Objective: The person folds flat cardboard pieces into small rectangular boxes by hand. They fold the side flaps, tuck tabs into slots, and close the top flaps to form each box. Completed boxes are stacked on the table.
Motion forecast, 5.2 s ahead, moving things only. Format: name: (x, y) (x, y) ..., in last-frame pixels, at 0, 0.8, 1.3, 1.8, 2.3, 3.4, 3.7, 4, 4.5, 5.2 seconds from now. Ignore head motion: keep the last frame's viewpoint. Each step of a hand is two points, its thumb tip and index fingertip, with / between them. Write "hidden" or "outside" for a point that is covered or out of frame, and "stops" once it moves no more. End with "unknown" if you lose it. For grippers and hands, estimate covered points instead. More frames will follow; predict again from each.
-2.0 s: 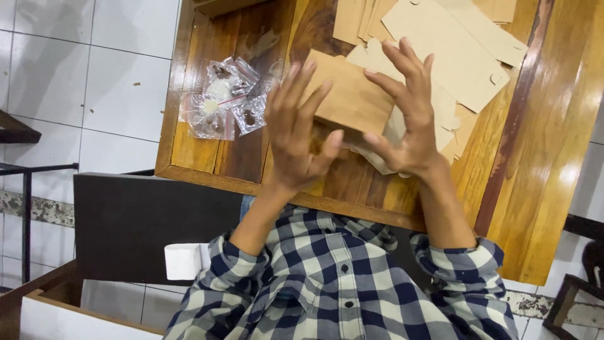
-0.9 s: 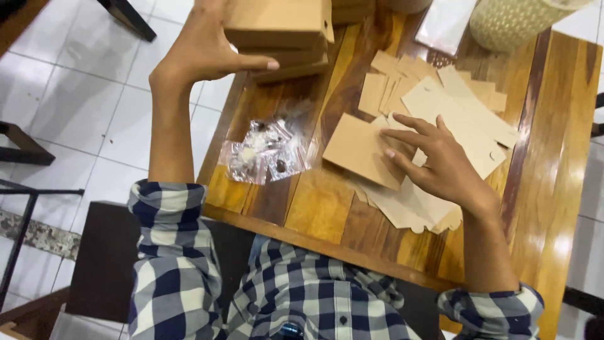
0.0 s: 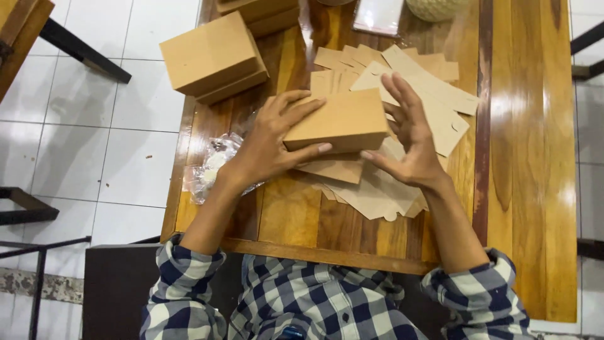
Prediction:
brown cardboard box: (337, 123) (335, 118) (341, 108) (345, 115) (341, 108) (339, 113) (342, 111) (347, 110) (348, 106) (338, 103)
left hand: (325, 153)/(324, 104) (321, 115)/(313, 91) (340, 89)/(325, 65) (345, 110)/(341, 89) (367, 114)/(363, 113) (364, 131)/(358, 120) (369, 134)/(363, 121) (367, 137)/(369, 119) (357, 135)/(345, 123) (355, 143)/(351, 138)
right hand: (362, 152)/(398, 74) (351, 159)/(381, 94) (395, 116)/(400, 104) (398, 119)/(398, 118) (390, 124)/(391, 122) (385, 125)/(392, 126) (385, 127)/(393, 129) (379, 133)/(385, 134) (377, 136)/(384, 135) (371, 128)/(377, 127)

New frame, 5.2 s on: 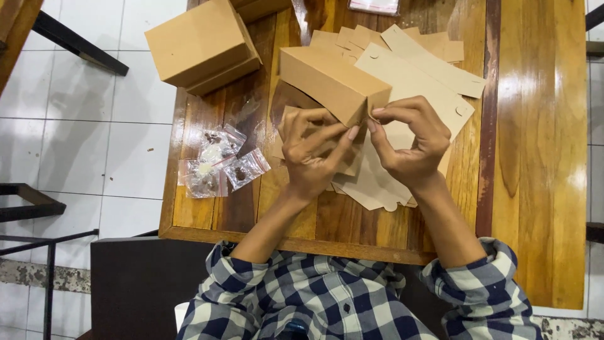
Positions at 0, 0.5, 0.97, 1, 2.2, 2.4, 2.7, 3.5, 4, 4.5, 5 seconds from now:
brown cardboard box: (333, 89) (336, 84) (335, 82) (334, 83) (331, 83) (332, 79) (329, 82) (320, 88) (326, 89) (330, 89) (331, 96)
left hand: (352, 132)/(348, 127) (357, 138)/(351, 131) (355, 136)/(349, 127) (354, 136)/(348, 127) (350, 137)/(345, 130) (349, 136)/(344, 129) (349, 135)/(346, 128) (358, 143)/(346, 132) (336, 139)/(326, 121) (348, 144)/(302, 79) (343, 146)/(309, 87)
right hand: (368, 115)/(374, 113) (366, 122)/(375, 125) (358, 127)/(366, 125) (360, 127)/(366, 125) (362, 125)/(364, 126) (355, 129)/(360, 128) (353, 126)/(359, 121) (344, 133)/(380, 124) (358, 116)/(383, 89) (355, 123)/(379, 91) (351, 132)/(371, 99)

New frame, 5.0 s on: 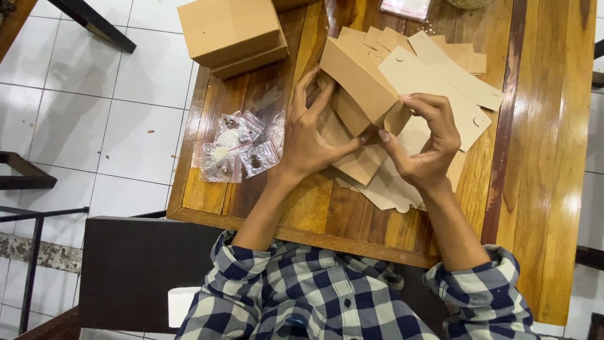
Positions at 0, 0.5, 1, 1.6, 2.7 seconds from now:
brown cardboard box: (351, 151) (351, 151) (351, 151) (351, 151) (157, 61)
brown cardboard box: (361, 91) (371, 99) (353, 110) (344, 130) (229, 9)
left hand: (365, 142)/(338, 81) (350, 145)/(327, 96) (334, 113)/(336, 81) (300, 100)/(306, 74) (167, 30)/outside
right hand: (378, 129)/(403, 98) (381, 144)/(390, 110) (360, 157)/(365, 138) (349, 167)/(359, 118) outside

